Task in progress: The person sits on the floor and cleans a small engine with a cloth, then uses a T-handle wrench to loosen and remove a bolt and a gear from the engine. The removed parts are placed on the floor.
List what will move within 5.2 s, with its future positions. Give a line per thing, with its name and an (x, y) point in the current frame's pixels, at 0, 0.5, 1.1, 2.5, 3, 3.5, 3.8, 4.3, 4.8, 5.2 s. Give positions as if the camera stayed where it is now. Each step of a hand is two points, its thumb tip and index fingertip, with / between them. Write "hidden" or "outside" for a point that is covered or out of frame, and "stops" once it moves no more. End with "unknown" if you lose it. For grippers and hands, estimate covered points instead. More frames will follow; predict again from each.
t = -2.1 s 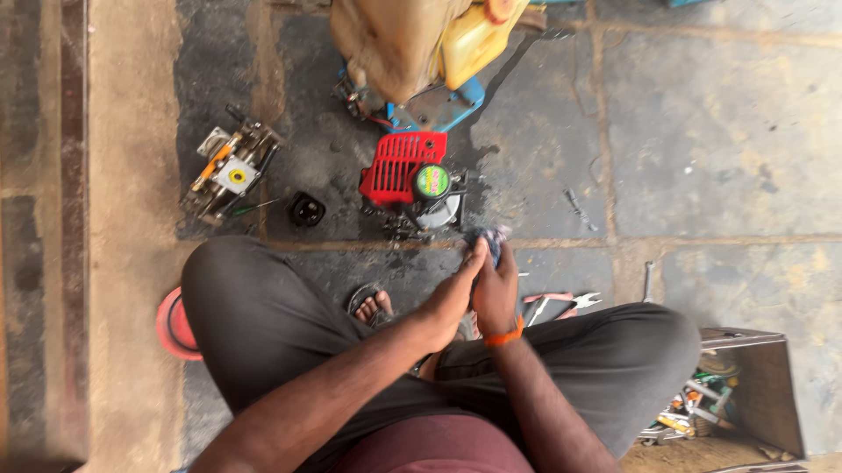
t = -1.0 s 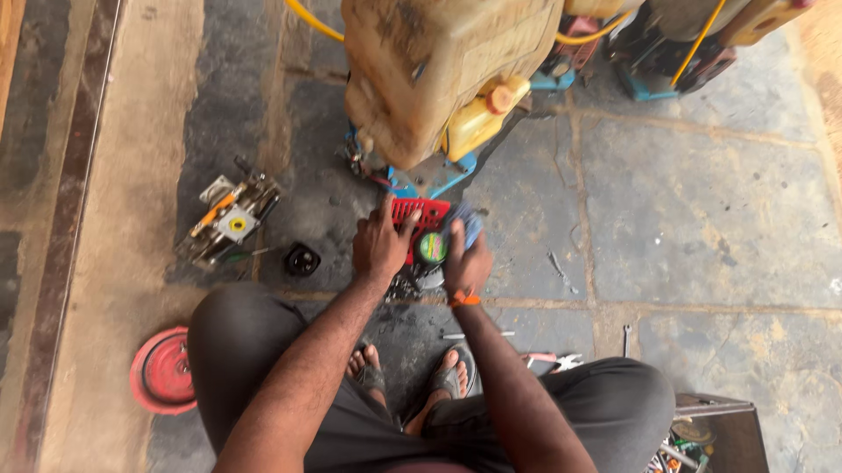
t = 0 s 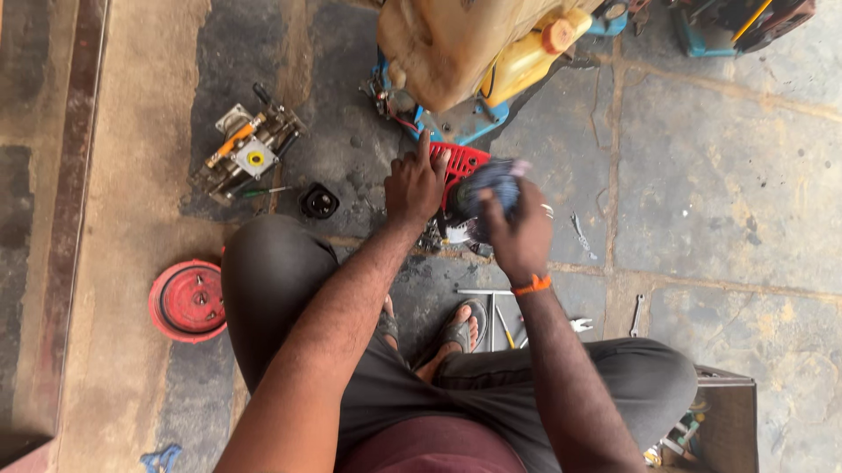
small engine with red cover: (450, 192) (450, 192) (450, 192) (466, 188) (480, 185) (479, 183) (474, 182) stops
blue-grey cloth: (489, 191) (481, 161) (446, 186) (512, 210) (470, 266) (485, 235) (501, 228) (482, 232) (460, 242) (485, 238)
left hand: (447, 159)/(422, 132) (441, 159)/(424, 131) (438, 176)/(429, 124) (475, 149)/(435, 119) (495, 171)/(480, 126) (502, 168)/(474, 130) stops
right hand: (475, 209)/(496, 189) (477, 160)/(496, 144) (446, 206)/(460, 169) (513, 216)/(529, 198) (476, 261)/(475, 237) (477, 232)/(480, 208) (501, 233)/(506, 213) (457, 250)/(456, 225) (429, 265)/(427, 251) (481, 241)/(487, 230)

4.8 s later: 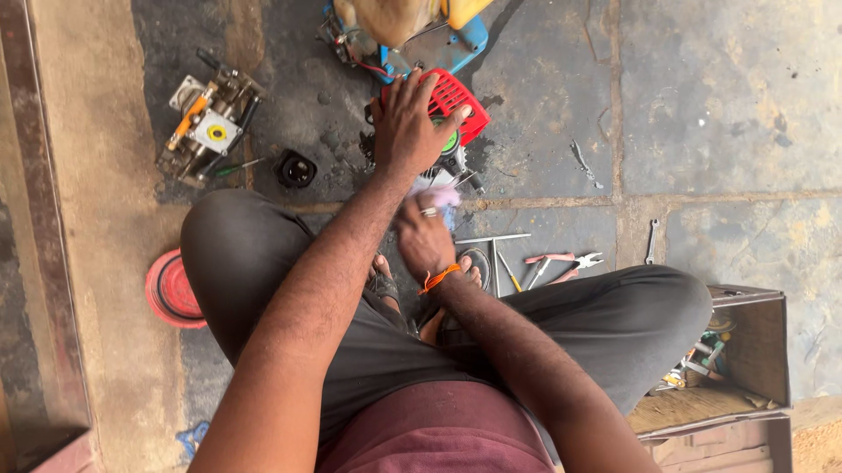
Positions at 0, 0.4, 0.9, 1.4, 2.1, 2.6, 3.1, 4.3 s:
small engine with red cover: (434, 131) (431, 136) (431, 134) (435, 139) (433, 144) (433, 144) (433, 144) (413, 138)
blue-grey cloth: (439, 201) (463, 194) (465, 181) (465, 233) (460, 271) (493, 232) (512, 259) (521, 261)
left hand: (466, 114)/(431, 73) (462, 114)/(427, 74) (461, 113)/(424, 76) (462, 109)/(423, 72) (606, 360)/(619, 297) (558, 254)/(551, 208) (408, 85)/(385, 75) (423, 120)/(377, 80)
right hand: (409, 230)/(405, 215) (459, 197)/(465, 184) (461, 188)/(459, 180) (482, 198)/(472, 196) (427, 240)/(442, 228) (503, 208)/(508, 206) (501, 243)/(511, 236) (465, 200)/(472, 182)

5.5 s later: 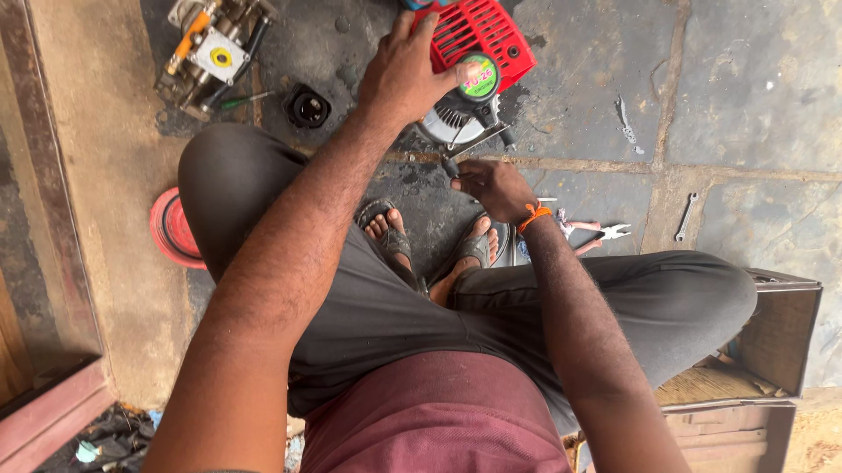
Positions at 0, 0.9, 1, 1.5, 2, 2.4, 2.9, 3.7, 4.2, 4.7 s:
small engine with red cover: (467, 72) (489, 67) (494, 66) (490, 65) (482, 70) (475, 70) (473, 89) (477, 132) (484, 171) (490, 177)
left hand: (471, 74)/(430, 11) (471, 69)/(429, 11) (472, 68)/(429, 9) (470, 69)/(426, 10) (466, 70)/(428, 10) (457, 46)/(418, 5) (426, 6)/(397, 33) (455, 88)/(430, 90) (423, 155)/(441, 149) (459, 158)/(461, 159)
right hand: (453, 187)/(457, 176) (509, 135)/(517, 162) (508, 135)/(515, 161) (511, 143)/(507, 138) (514, 148)/(506, 147) (512, 153)/(505, 149) (548, 120)/(519, 125) (477, 173)/(524, 141) (522, 211)/(544, 175) (537, 192)/(553, 163)

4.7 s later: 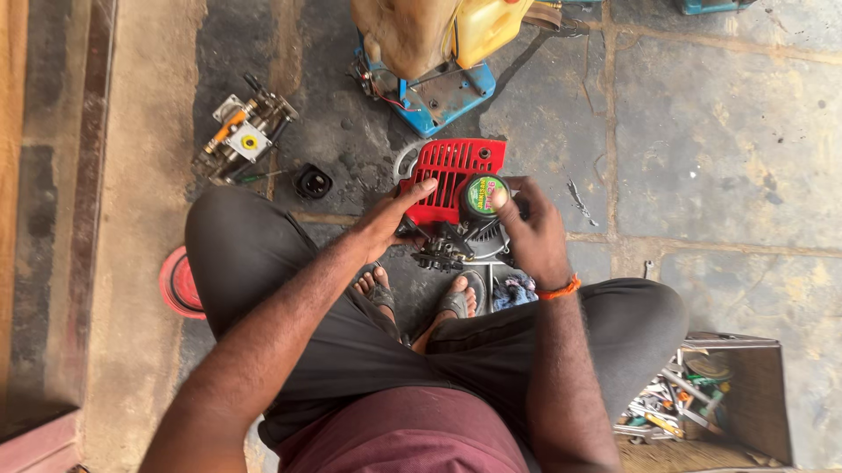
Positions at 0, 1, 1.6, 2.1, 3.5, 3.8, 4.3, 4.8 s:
small engine with red cover: (454, 200) (428, 197) (442, 188) (454, 178) hidden (441, 165) (461, 160) (471, 172)
left hand: (429, 184)/(435, 196) (439, 157)/(396, 156) (473, 134)/(425, 136) (488, 134)/(468, 125) unknown
right hand: (486, 202)/(500, 187) (467, 190)/(440, 216) (441, 213)/(431, 231) (439, 230)/(420, 234) (630, 377)/(634, 373) (618, 382)/(633, 384) (621, 384)/(630, 399) (617, 389)/(621, 407)

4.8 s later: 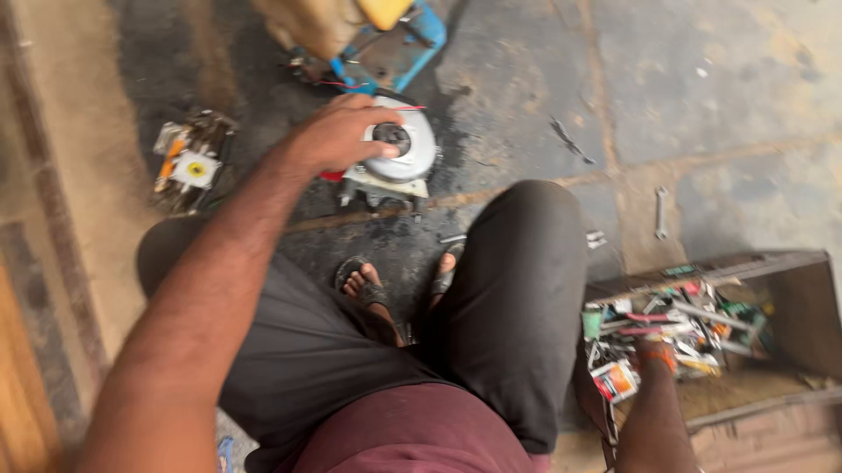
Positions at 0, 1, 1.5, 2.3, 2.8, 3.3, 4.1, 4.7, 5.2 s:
small engine with red cover: (391, 147) (373, 144) (367, 125) (352, 129) (348, 124) (347, 118) (339, 119) (326, 135) (328, 131)
blue-grey cloth: hidden hidden (507, 244) (525, 119) (292, 171) (289, 158) (348, 143) (303, 148) (300, 111)
left hand: (390, 157)/(396, 120) (387, 155)/(370, 116) (304, 132)/(284, 100) (298, 137)/(339, 162) (335, 146)/(363, 165) (325, 138)/(349, 161) (336, 151)/(362, 166) (313, 141)/(367, 163) (323, 140)/(369, 174)
right hand: (627, 318)/(635, 335) (674, 342)/(692, 350) (547, 220)/(554, 219) (578, 123)/(587, 109) (354, 197)/(332, 169) (353, 198)/(325, 179) (425, 133)/(424, 117) (352, 170)/(350, 158) (364, 130)/(359, 116)

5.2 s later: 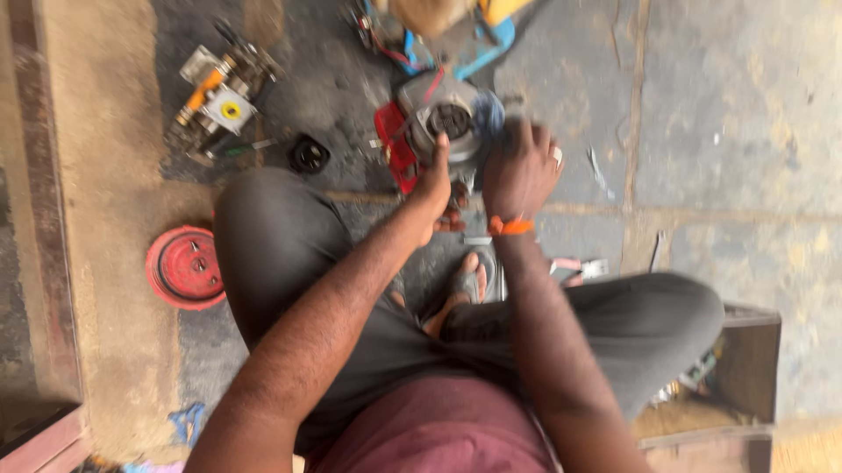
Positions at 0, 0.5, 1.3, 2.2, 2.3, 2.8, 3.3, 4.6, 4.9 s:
small engine with red cover: (435, 127) (438, 127) (429, 133) (435, 129) (430, 124) (430, 126) (438, 124) (445, 141) (435, 133)
blue-grey cloth: (491, 118) (463, 165) (484, 151) (488, 177) (469, 195) (468, 181) (452, 153) (472, 200) (480, 146)
left hand: (443, 138)/(461, 180) (441, 143)/(459, 180) (436, 148)/(452, 194) (435, 144)/(454, 194) (433, 141)/(451, 195) (433, 141)/(423, 145) (440, 148)/(448, 173) (429, 144)/(423, 158) (425, 136)/(409, 158)
right hand: (504, 145)/(504, 131) (472, 200)/(457, 181) (484, 187)/(486, 169) (469, 207)/(478, 188) (474, 207)/(475, 189) (451, 198)/(454, 192) (446, 191)/(453, 166) (490, 204)/(493, 183) (498, 169)/(502, 144)

